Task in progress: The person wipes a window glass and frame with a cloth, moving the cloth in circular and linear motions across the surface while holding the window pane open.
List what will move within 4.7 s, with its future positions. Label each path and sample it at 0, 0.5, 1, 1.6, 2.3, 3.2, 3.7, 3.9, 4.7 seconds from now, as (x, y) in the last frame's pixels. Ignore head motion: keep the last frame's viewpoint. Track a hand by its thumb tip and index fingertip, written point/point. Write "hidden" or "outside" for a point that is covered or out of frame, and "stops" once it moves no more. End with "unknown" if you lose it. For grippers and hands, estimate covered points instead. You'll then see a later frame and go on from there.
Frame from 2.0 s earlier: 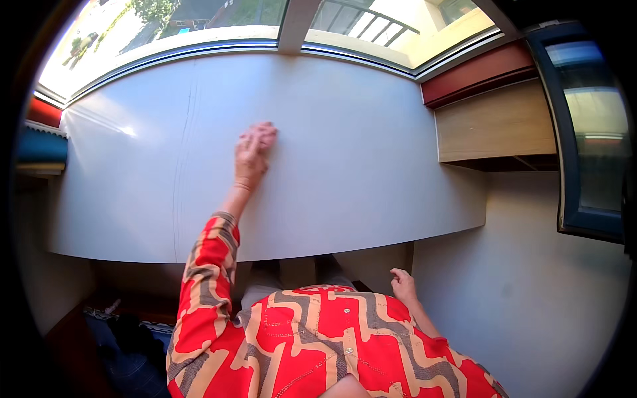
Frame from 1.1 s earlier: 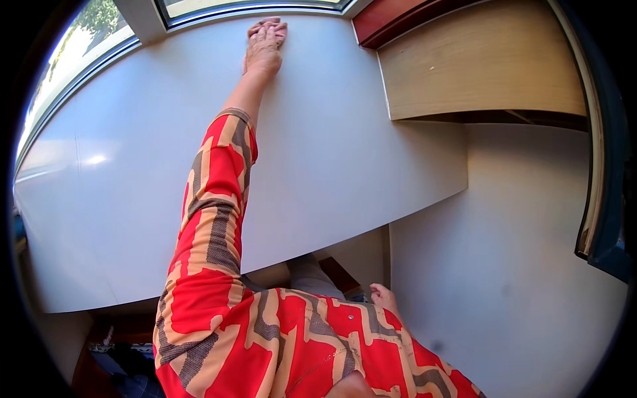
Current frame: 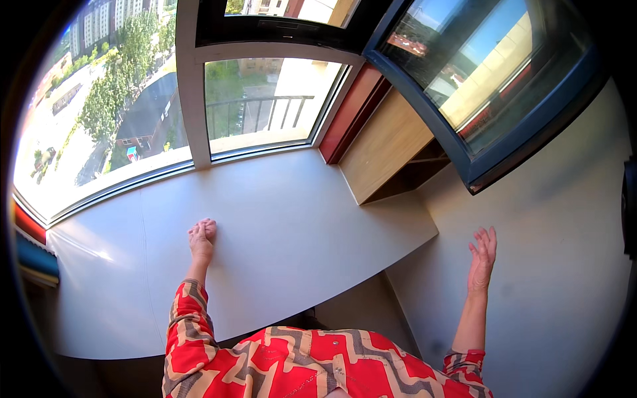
pink cloth: (205, 230) (356, 75) (395, 56) (487, 170) (400, 56) (382, 7) (437, 95) (271, 18) (310, 31)
hinged glass window sash: (478, 65) (490, 92) (487, 88) (487, 92) (484, 66) (477, 49) (475, 66) (463, 74) (472, 71)
left hand: (206, 237)/(207, 224) (355, 78)/(354, 64) (399, 66)/(397, 53) (470, 181)/(484, 161) (397, 66)/(400, 64) (382, 13)/(379, 3) (418, 106)/(434, 99) (270, 33)/(274, 17) (310, 39)/(307, 30)
right hand: (483, 241)/(490, 227) (528, 165)/(535, 156) (530, 162)/(533, 152) (529, 163)/(530, 153) (512, 143)/(515, 135) (513, 136)/(515, 126) (520, 152)/(520, 145) (520, 158)/(522, 154) (526, 155)/(532, 150)

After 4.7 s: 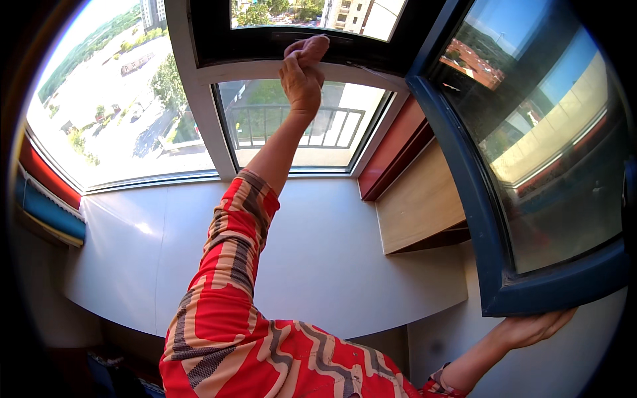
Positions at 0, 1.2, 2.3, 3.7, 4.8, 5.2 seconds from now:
pink cloth: (309, 54) hidden (544, 106) (359, 288) (304, 234) (267, 194)
hinged glass window sash: (532, 134) (544, 79) (547, 67) (369, 43) (323, 88) (343, 54)
right hand: (562, 307)/(578, 290) (542, 257)/(555, 235) (551, 290)/(561, 265) (349, 301)/(374, 260) unknown

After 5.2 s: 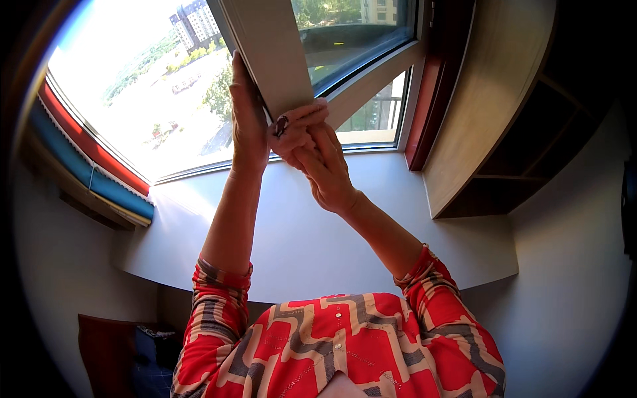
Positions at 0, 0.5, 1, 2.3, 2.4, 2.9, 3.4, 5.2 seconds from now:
pink cloth: (298, 129) (378, 54) (422, 39) outside outside outside hidden hidden
hinged glass window sash: (338, 40) (314, 13) (308, 18) outside outside outside outside outside
left hand: (231, 88)/(252, 54) (229, 92)/(237, 74) (259, 99)/(244, 99) (239, 102)/(241, 80) (243, 98)/(243, 76) (244, 100)/(244, 74) (244, 101)/(245, 75) (273, 97)/(251, 73)
right hand: (294, 159)/(288, 149) (384, 62)/(381, 48) (415, 46)/(415, 40) outside outside outside unknown

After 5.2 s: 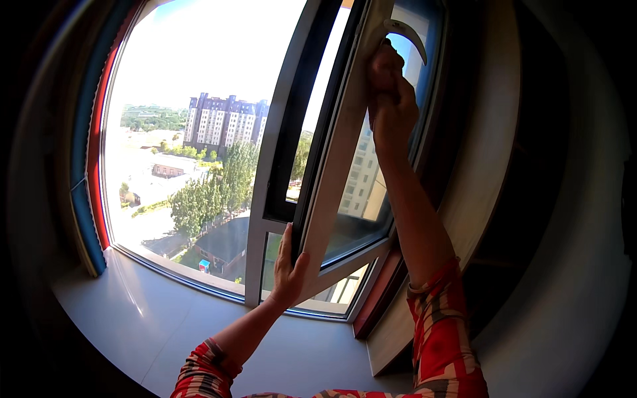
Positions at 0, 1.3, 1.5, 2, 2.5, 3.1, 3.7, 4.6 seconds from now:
pink cloth: (384, 68) (340, 149) (339, 150) (337, 148) (364, 60) (321, 195) (325, 255) (366, 333)
left hand: (308, 252)/(290, 224) (306, 244)/(289, 216) (307, 247)/(290, 220) (305, 243)/(291, 217) (307, 229)/(294, 206) (297, 217)/(290, 198) (298, 221)/(287, 201) (342, 92)/(330, 83)
right hand: (389, 93)/(392, 67) (344, 175)/(348, 147) (343, 166)/(352, 143) (345, 161)/(346, 136) (373, 70)/(376, 56) (333, 205)/(327, 188) (335, 262)/(331, 251) (370, 332)/(367, 324)

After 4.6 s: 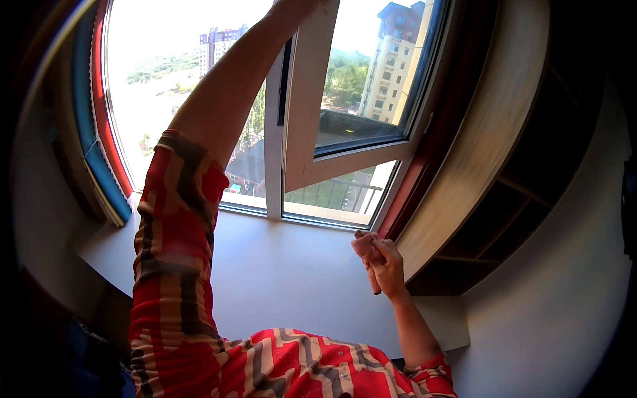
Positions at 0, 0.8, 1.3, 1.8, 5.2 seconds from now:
pink cloth: (367, 253) (372, 269) (379, 269) (385, 243) (320, 51)
hinged glass window sash: (363, 65) (371, 67) (374, 67) (354, 66) (318, 121)
left hand: outside outside (317, 2)/outside (291, 76)/(284, 66) (285, 192)/(263, 166)
right hand: (372, 252)/(369, 243) (377, 270)/(375, 261) (381, 273)/(379, 263) (384, 245)/(384, 234) (294, 28)/(288, 7)

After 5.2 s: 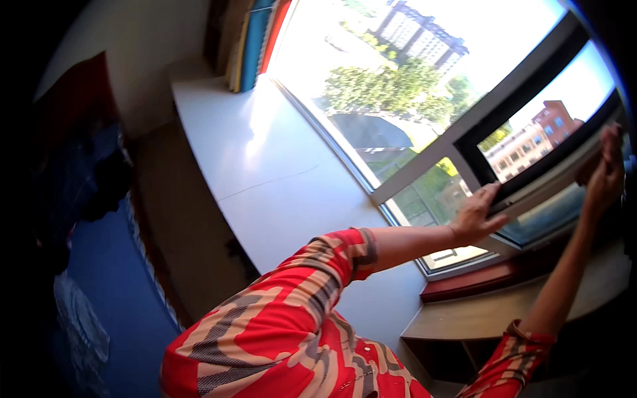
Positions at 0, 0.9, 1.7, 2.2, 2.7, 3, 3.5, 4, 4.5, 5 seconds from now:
pink cloth: (593, 167) (611, 123) hidden (552, 180) hidden (543, 191) (540, 216) (537, 234) (575, 188) (548, 212)
hinged glass window sash: (557, 194) (582, 174) (578, 179) (585, 180) (581, 176) (585, 176) (558, 187) (560, 192) (560, 194) (560, 188)
left hand: (499, 211)/(491, 174) (520, 180)/(515, 164) (517, 181)/(517, 169) (520, 185)/(518, 173) (523, 181)/(520, 168) (522, 184)/(522, 173) (513, 181)/(515, 171) (517, 182)/(515, 176) (525, 202)/(518, 178) (523, 198)/(519, 177)
right hand: (594, 140)/(599, 124) (605, 132)/(616, 132) unknown

